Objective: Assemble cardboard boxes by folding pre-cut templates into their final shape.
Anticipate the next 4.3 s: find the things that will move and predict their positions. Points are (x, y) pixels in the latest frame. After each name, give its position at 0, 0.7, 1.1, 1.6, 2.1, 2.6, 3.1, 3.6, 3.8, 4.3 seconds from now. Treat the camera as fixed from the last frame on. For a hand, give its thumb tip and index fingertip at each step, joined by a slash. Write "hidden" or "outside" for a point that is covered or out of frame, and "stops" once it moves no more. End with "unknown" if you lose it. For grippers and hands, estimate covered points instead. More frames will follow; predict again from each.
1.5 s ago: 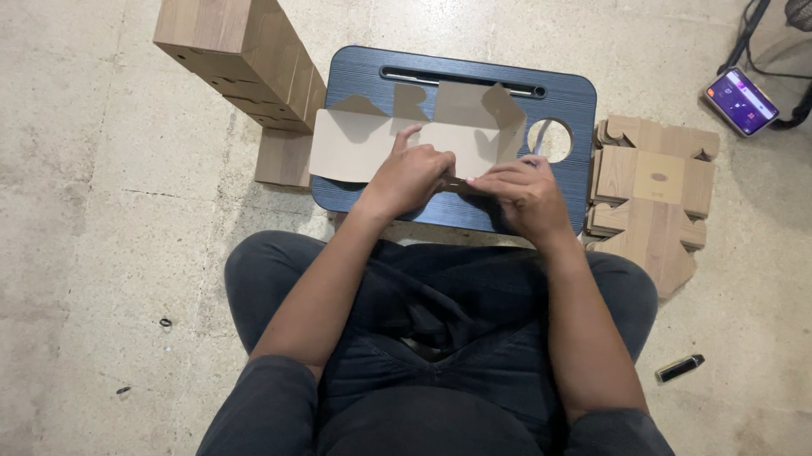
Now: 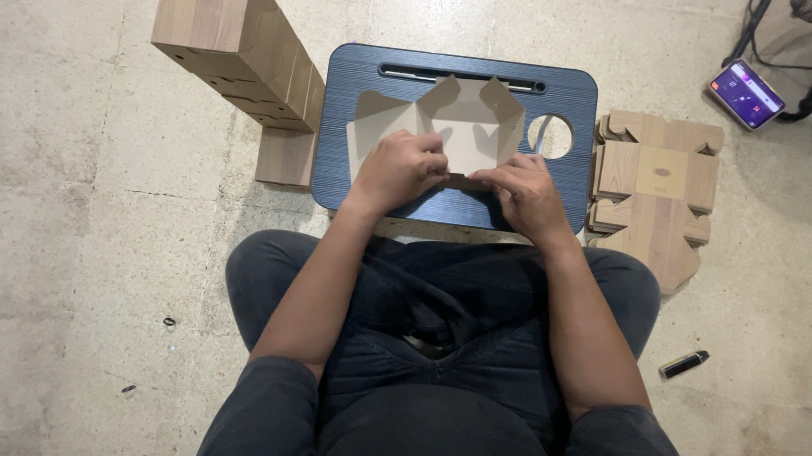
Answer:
wood-patterned cardboard box template: (457, 134) (461, 128) (457, 135) (460, 169) (468, 163) (478, 154) (481, 147) (482, 150) (481, 150) (476, 146)
left hand: (443, 176)/(438, 173) (429, 152)/(428, 151) (412, 147)/(402, 115) (434, 131)/(444, 125) (447, 208)/(446, 196) (420, 155)/(421, 153) (453, 170)/(452, 167) (457, 180)/(463, 175) (457, 184)/(464, 177) (441, 166)/(441, 163)
right hand: (489, 182)/(475, 178) (451, 214)/(442, 209) (452, 203)/(440, 203) (450, 250)/(458, 221) (477, 210)/(471, 204) (483, 193)/(482, 177) (481, 192)/(475, 176) (478, 191)/(474, 177) (481, 189)/(479, 183) (511, 170)/(514, 173)

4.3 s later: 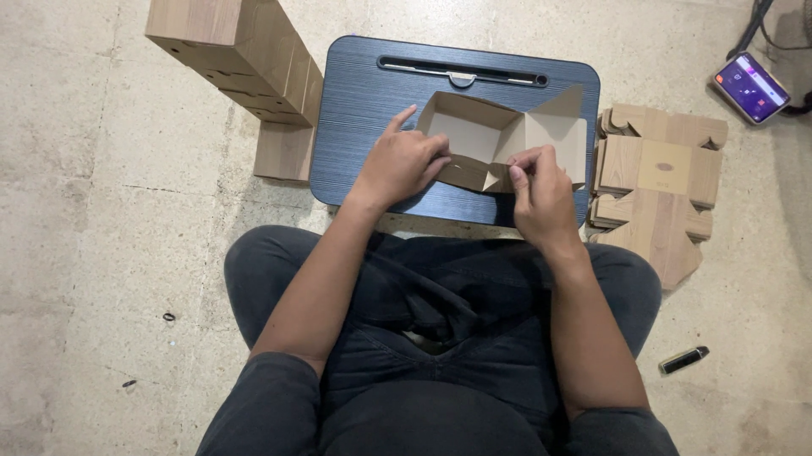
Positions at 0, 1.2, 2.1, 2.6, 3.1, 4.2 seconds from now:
wood-patterned cardboard box template: (480, 139) (480, 137) (482, 121) (453, 136) (467, 187) (471, 169)
left hand: (445, 160)/(445, 157) (460, 173)/(454, 167) (489, 174)/(482, 124) (456, 175)/(423, 79) (455, 215)/(470, 113) (432, 109)/(457, 125)
right hand: (515, 164)/(518, 166) (491, 173)/(489, 175) (507, 163)/(516, 153) (523, 159)/(561, 134) (526, 210)/(501, 182) (467, 218)/(509, 126)

